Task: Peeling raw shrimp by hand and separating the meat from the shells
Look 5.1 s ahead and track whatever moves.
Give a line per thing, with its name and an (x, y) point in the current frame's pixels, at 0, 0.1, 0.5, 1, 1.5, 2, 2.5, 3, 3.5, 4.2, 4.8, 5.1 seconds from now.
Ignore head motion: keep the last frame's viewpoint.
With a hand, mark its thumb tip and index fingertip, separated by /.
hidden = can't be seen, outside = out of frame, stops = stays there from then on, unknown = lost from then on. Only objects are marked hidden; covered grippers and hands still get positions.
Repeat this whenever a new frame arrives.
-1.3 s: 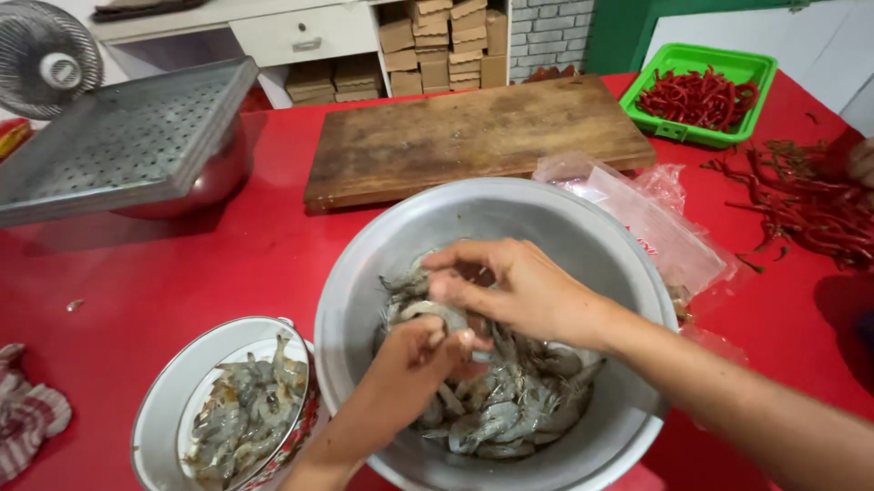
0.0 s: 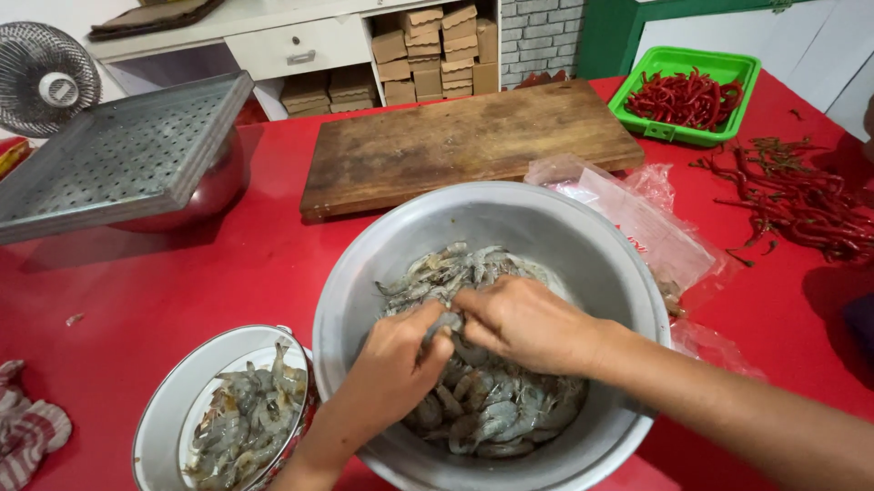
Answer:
shrimp head shell: hidden hidden hidden hidden hidden hidden hidden hidden (468, 316) (477, 298) (746, 318) (678, 277)
left hand: (445, 334)/(437, 344) (438, 330)/(439, 337) (441, 330)/(444, 328) (442, 332)/(441, 337) (447, 333)/(447, 337) (444, 322)/(440, 325) (452, 337)/(444, 326) (451, 344)/(444, 331) (443, 345)/(441, 329) (442, 336)/(443, 326) (433, 317)/(428, 314) (434, 330)/(443, 311)
right hand: (468, 325)/(474, 321) (468, 305)/(460, 323) (462, 321)/(454, 308) (469, 318)/(463, 313) (467, 321)/(465, 318) (464, 319)/(456, 311) (466, 335)/(458, 314) (472, 333)/(458, 314) (469, 338)/(454, 319) (476, 288)/(473, 286) (773, 321)/(752, 302) (679, 290)/(672, 273)

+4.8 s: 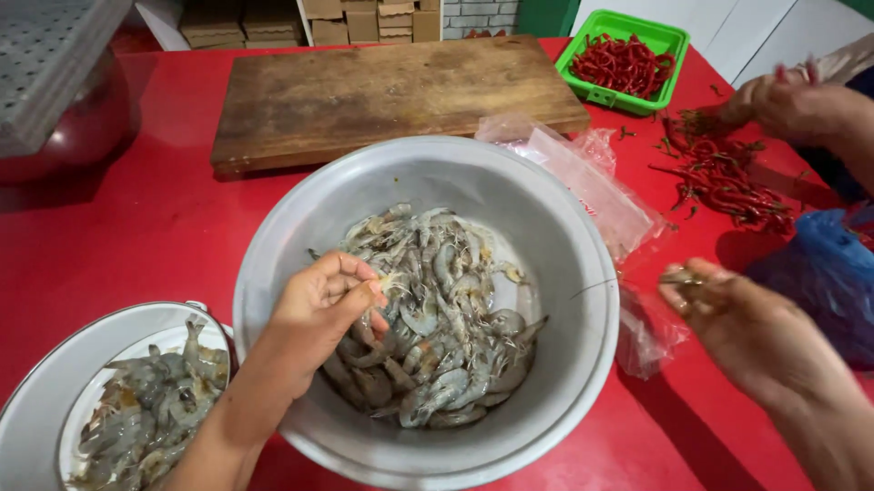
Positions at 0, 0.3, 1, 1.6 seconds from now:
shrimp head shell: (681, 281) (621, 242) hidden hidden
left hand: (379, 287)/(373, 284) (380, 302)/(389, 281) (378, 298)/(388, 282) (373, 299)/(386, 333)
right hand: (705, 283)/(687, 265) (620, 255)/(615, 238) (684, 228)/(674, 221) (382, 283)/(383, 280)

